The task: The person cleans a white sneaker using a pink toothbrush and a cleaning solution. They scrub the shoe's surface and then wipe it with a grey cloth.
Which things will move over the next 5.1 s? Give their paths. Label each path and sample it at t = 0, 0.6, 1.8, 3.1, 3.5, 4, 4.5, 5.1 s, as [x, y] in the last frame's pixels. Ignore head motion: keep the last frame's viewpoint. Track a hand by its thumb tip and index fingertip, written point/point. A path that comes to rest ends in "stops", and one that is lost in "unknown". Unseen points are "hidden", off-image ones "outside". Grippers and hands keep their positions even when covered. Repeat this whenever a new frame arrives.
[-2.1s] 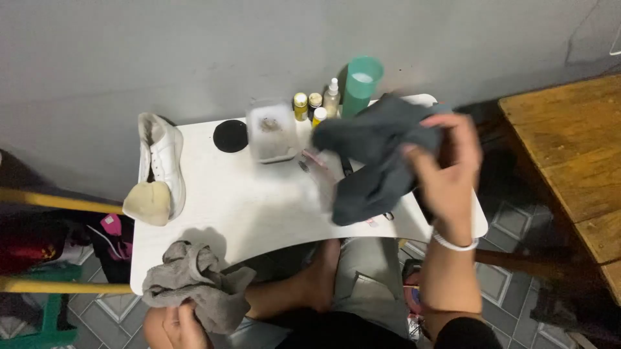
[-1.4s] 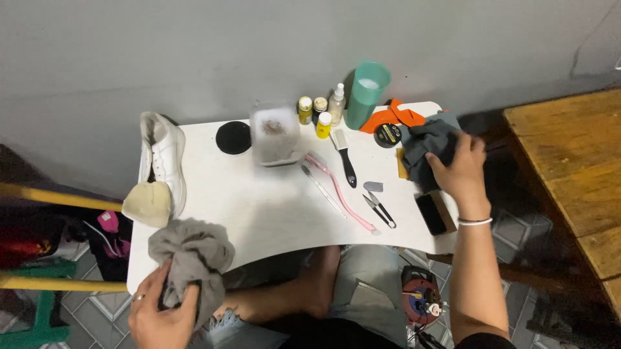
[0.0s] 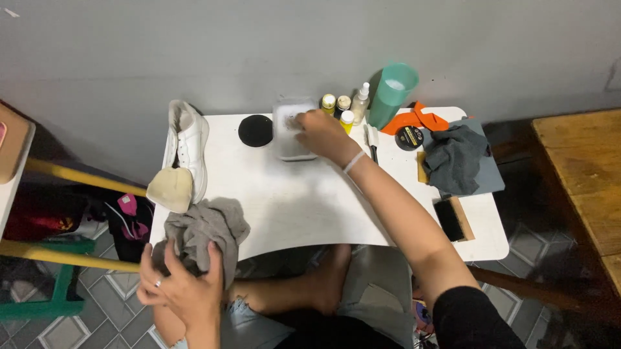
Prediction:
light grey towel: [204, 238] [195, 252] stops
white shoelace: hidden [289, 126] [294, 110] [296, 105] [301, 118] [299, 112] [296, 115] [307, 156]
left hand: [209, 243]/[172, 241] [257, 261]/[246, 253] [289, 124]/[290, 99] [303, 126]/[296, 103] [291, 121]/[294, 111] [293, 114]/[292, 103] [308, 128]/[293, 102] [302, 166]/[297, 159]
right hand: [302, 136]/[307, 133] [301, 124]/[296, 128] [300, 93]/[291, 92] [303, 98]/[297, 97] [312, 129]/[303, 109] [297, 125]/[294, 111] [302, 114]/[296, 104] [321, 155]/[313, 140]

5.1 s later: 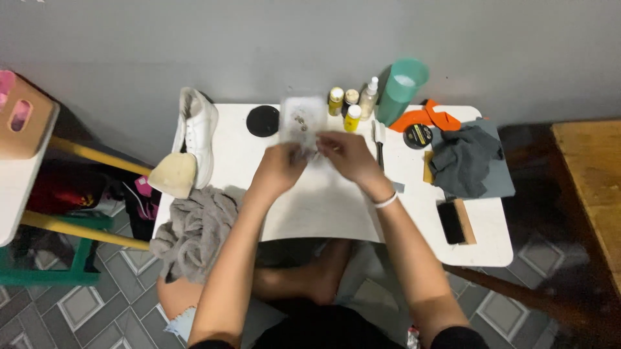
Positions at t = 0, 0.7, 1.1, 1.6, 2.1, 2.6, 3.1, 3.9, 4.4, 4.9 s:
white shoelace: [310, 149] [300, 199] [299, 192] [303, 212] [303, 225] [310, 214] [314, 206] [311, 196] [308, 196] [303, 197]
left hand: [305, 159]/[301, 151] [301, 200]/[304, 193] [306, 193]/[302, 184] [296, 213]/[292, 202] [298, 220]/[298, 213] [313, 218]/[307, 200] [309, 205]/[314, 201] [313, 200]/[306, 181] [315, 203]/[303, 192] [307, 206]/[299, 196]
right hand: [324, 148]/[317, 133] [306, 203]/[294, 188] [299, 204]/[295, 197] [310, 219]/[309, 193] [313, 225]/[303, 207] [325, 213]/[318, 203] [320, 204]/[315, 196] [359, 175]/[351, 171] [356, 171]/[355, 165] [352, 191]/[353, 180]

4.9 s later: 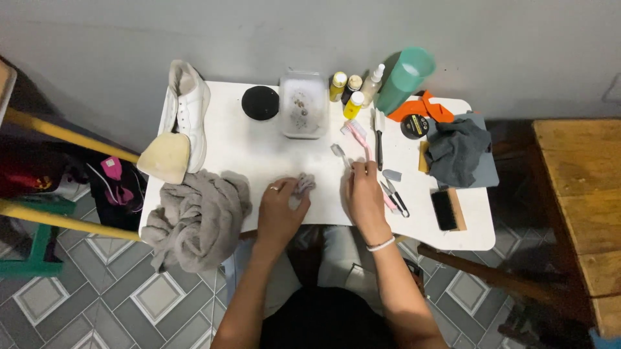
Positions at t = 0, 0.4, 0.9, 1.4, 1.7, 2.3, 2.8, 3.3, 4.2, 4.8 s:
white shoelace: [305, 184] [305, 185] [307, 182] [309, 182] [309, 181] [311, 179] [310, 178] [313, 177] [315, 175] [316, 171]
clear toothbrush with dark bristles: [349, 170] [340, 206] [336, 201] [327, 194] [332, 191] [333, 187] [328, 186] [334, 186] [333, 197] [341, 189]
left hand: [308, 193]/[300, 183] [308, 198]/[302, 188] [300, 193]/[300, 188] [305, 193]/[306, 191] [302, 195]/[304, 193] [304, 191]/[306, 191] [303, 191]/[305, 190] [304, 189]/[305, 189] [311, 196]/[310, 188] [312, 181]/[313, 175]
right hand: [352, 178]/[353, 168] [348, 220]/[341, 206] [341, 213]/[334, 198] [331, 201]/[323, 190] [334, 196]/[327, 189] [336, 193]/[327, 186] [326, 189]/[317, 184] [335, 190]/[327, 186] [331, 197]/[327, 193] [344, 191]/[340, 184]

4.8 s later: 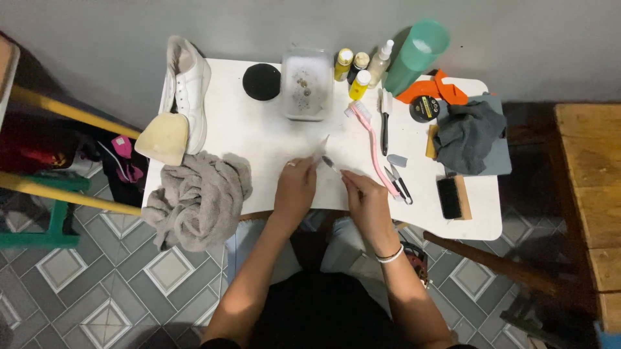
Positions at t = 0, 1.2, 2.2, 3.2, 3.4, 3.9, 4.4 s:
white shoelace: [318, 155] [316, 168] [314, 169] [311, 169] [309, 173] [315, 158] [314, 164]
left hand: [314, 165]/[315, 160] [303, 176]/[304, 174] [302, 176]/[303, 174] [301, 177]/[301, 174] [297, 175]/[298, 169] [326, 172]/[306, 141] [306, 165]/[302, 152]
right hand: [345, 177]/[341, 170] [337, 177]/[331, 171] [346, 175]/[340, 168] [349, 175]/[343, 169] [339, 186]/[331, 180] [342, 181]/[338, 176] [354, 179]/[351, 172]

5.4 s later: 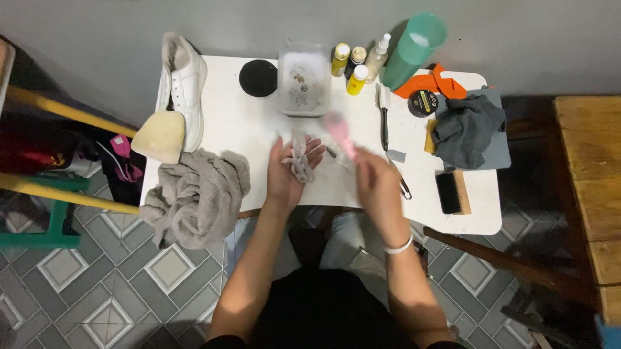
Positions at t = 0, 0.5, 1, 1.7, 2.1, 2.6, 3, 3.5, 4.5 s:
pink long-handled brush: [353, 153] [330, 200] [331, 191] [329, 179] [342, 186] [340, 189] [327, 201] [328, 197] [333, 177]
left hand: [281, 134]/[309, 134] [303, 141]/[305, 140] [297, 140]/[305, 147] [301, 144]/[316, 150] [293, 137]/[308, 148] [294, 137]/[306, 150] [287, 139]/[309, 143] [282, 138]/[312, 137] [295, 139]/[318, 138]
right hand: [359, 161]/[352, 157] [333, 209]/[328, 199] [333, 200]/[329, 191] [330, 187]/[328, 175] [341, 200]/[340, 190] [341, 202]/[339, 190] [326, 205]/[322, 196] [327, 202]/[323, 191] [331, 185]/[329, 174]

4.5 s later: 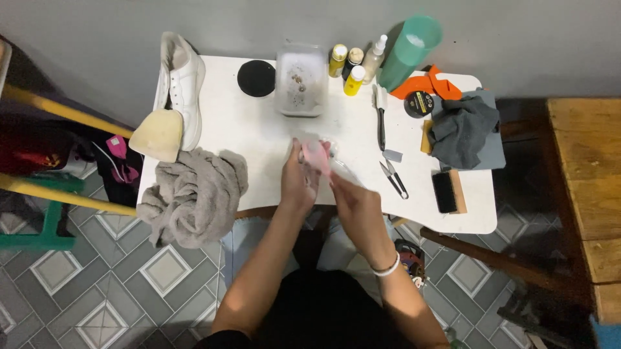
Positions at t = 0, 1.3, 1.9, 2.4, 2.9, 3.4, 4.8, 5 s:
white shoelace: [305, 163] [292, 152] [302, 153] [295, 153] [313, 163] [304, 160] [301, 150] [293, 146]
pink long-handled brush: [332, 177] [322, 201] [334, 195] [324, 194] [338, 176] [333, 182] [325, 183] [326, 196]
left hand: [295, 140]/[318, 140] [275, 130]/[289, 139] [300, 135]/[310, 145] [267, 138]/[294, 155] [294, 137]/[320, 141] [290, 145]/[310, 138] [292, 136]/[311, 136] [280, 134]/[297, 137]
right hand: [330, 185]/[329, 175] [323, 208]/[317, 198] [331, 205]/[329, 190] [328, 206]/[321, 193] [338, 185]/[336, 175] [333, 193]/[329, 179] [325, 184]/[320, 172] [328, 206]/[323, 194]

